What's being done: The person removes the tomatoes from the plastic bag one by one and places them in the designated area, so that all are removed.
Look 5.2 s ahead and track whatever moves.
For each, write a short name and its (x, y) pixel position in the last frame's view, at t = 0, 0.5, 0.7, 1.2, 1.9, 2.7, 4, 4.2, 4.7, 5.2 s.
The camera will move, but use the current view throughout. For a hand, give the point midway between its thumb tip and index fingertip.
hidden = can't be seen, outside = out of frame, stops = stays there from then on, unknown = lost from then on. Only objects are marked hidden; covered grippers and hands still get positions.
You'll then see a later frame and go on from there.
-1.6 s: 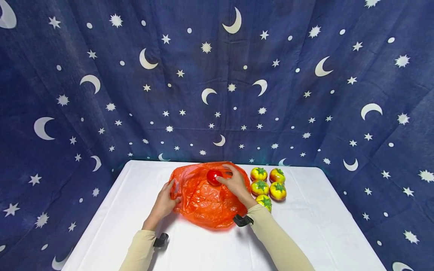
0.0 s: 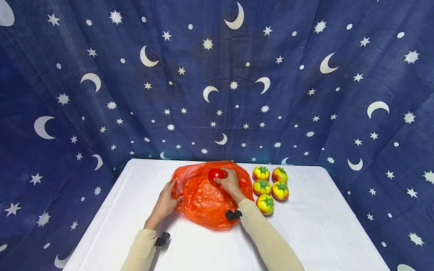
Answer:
red and yellow tomato: (216, 175) (217, 176) (216, 176) (215, 174) (214, 171) (215, 174) (229, 178) (232, 178) (236, 179) (243, 179)
right hand: (219, 175) (218, 175) (217, 175) (217, 174) (216, 171) (217, 173) (232, 176) (233, 176) (236, 178) (244, 177)

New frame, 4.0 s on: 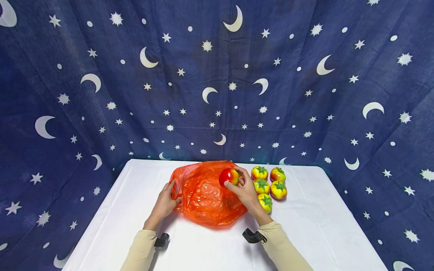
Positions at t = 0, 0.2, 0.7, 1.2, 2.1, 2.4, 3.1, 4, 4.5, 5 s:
red and yellow tomato: (229, 178) (231, 178) (235, 179) (242, 179) (258, 183) (263, 187) (275, 195) (284, 201) (283, 205) (283, 206)
right hand: (231, 175) (232, 175) (235, 177) (243, 176) (258, 180) (264, 184) (273, 194) (283, 199) (285, 204) (283, 206)

